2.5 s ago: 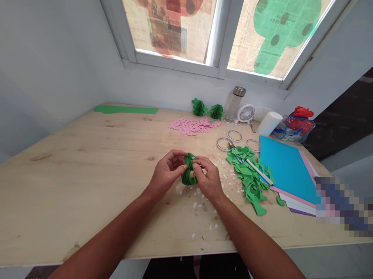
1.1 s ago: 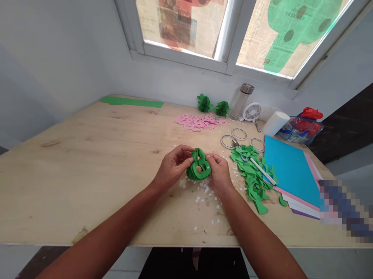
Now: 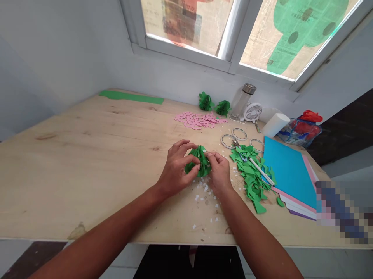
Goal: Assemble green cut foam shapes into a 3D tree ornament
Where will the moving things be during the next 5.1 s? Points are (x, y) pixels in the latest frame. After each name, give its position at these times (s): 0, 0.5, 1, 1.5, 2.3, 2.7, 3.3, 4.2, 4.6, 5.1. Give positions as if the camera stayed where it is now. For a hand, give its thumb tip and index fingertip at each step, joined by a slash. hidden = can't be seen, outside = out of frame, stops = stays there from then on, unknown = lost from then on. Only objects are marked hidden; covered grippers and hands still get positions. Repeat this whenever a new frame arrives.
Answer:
right hand: (207, 153)/(204, 156) (204, 154)/(201, 155) (200, 157)/(199, 154) (202, 156)/(202, 153) (201, 157)/(199, 151) stops

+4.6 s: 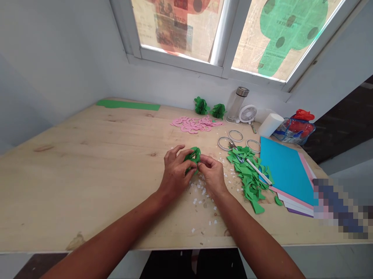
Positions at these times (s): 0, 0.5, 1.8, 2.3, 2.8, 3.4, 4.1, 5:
green foam tree ornament: (193, 159) (194, 158) (196, 156) (193, 156) (192, 157) (191, 156) (193, 157) (203, 154)
left hand: (195, 166)/(196, 170) (195, 165)/(195, 168) (196, 166)/(196, 168) (194, 165)/(194, 168) (191, 165)/(193, 169) (191, 164)/(191, 168) (190, 165)/(192, 168) (205, 163)/(205, 168)
right hand: (197, 164)/(194, 158) (198, 162)/(195, 157) (200, 161)/(197, 154) (198, 163)/(195, 157) (197, 163)/(194, 157) (197, 164)/(193, 158) (199, 164)/(196, 158) (207, 164)/(204, 156)

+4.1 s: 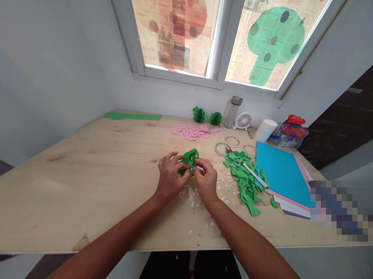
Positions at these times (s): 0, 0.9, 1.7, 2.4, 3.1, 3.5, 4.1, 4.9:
green foam tree ornament: (190, 161) (199, 159) stops
left hand: (187, 169)/(189, 172) (200, 166)/(201, 172) (192, 166)/(192, 168) (196, 165)/(193, 169) stops
right hand: (195, 168)/(193, 162) (203, 167)/(200, 160) (202, 165)/(200, 160) (199, 166)/(195, 160) (199, 166)/(195, 160) stops

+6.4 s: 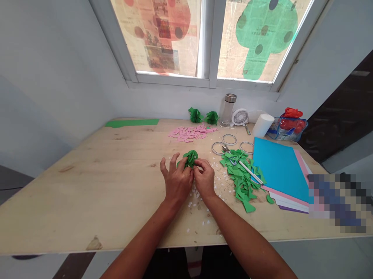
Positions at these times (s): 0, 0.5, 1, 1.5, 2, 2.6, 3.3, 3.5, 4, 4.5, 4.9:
left hand: (192, 169)/(192, 174) (187, 170)/(189, 173) (171, 174)/(175, 174) (172, 169)/(175, 168) (185, 164)/(184, 166) (184, 161)/(187, 165) (184, 163)/(187, 169) (185, 163)/(187, 170) (188, 167)/(188, 169) stops

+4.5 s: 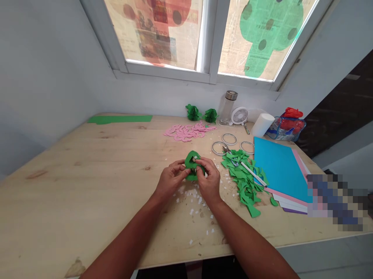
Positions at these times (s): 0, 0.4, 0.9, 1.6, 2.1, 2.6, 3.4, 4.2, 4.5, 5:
green foam tree ornament: (194, 166) (195, 164) (189, 167) (196, 162) (195, 163) (182, 174) (186, 176) (188, 178) (189, 174) (187, 174)
left hand: (192, 171)/(191, 175) (193, 172)/(192, 175) (188, 166)/(187, 173) (194, 174)/(192, 175) (196, 175)/(196, 173) (184, 165)/(180, 152) (184, 165)/(182, 158) (186, 168)/(184, 167) (187, 169)/(190, 167) (185, 168)/(190, 168)
right hand: (199, 168)/(194, 162) (202, 164)/(199, 159) (196, 170)/(189, 165) (203, 164)/(200, 159) (202, 165)/(199, 159) (190, 173)/(187, 170) (193, 171)/(188, 165) (192, 170)/(194, 162) (193, 169)/(194, 162) (194, 172)/(189, 161)

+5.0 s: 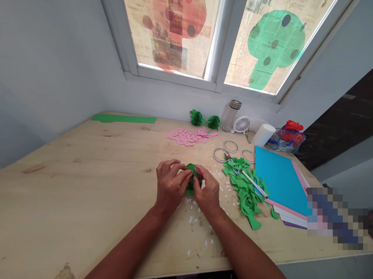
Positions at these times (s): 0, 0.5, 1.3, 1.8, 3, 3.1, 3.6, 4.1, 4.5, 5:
green foam tree ornament: (190, 179) (191, 180) (190, 180) (190, 180) (191, 180) (192, 179) (188, 176) (183, 174) (185, 172) (192, 166)
left hand: (189, 173)/(193, 174) (188, 174)/(192, 175) (189, 173)/(192, 173) (188, 173)/(191, 175) (190, 171)/(191, 158) (192, 173)/(190, 158) (192, 172)/(185, 158) (186, 169)/(176, 154) (184, 168)/(177, 155) (193, 175)/(197, 174)
right hand: (197, 178)/(193, 166) (197, 178)/(194, 165) (196, 178)/(195, 165) (196, 179)/(195, 166) (198, 174)/(200, 167) (198, 174)/(200, 167) (195, 175)/(199, 164) (192, 178)/(196, 164) (191, 180)/(196, 163) (195, 178)/(199, 162)

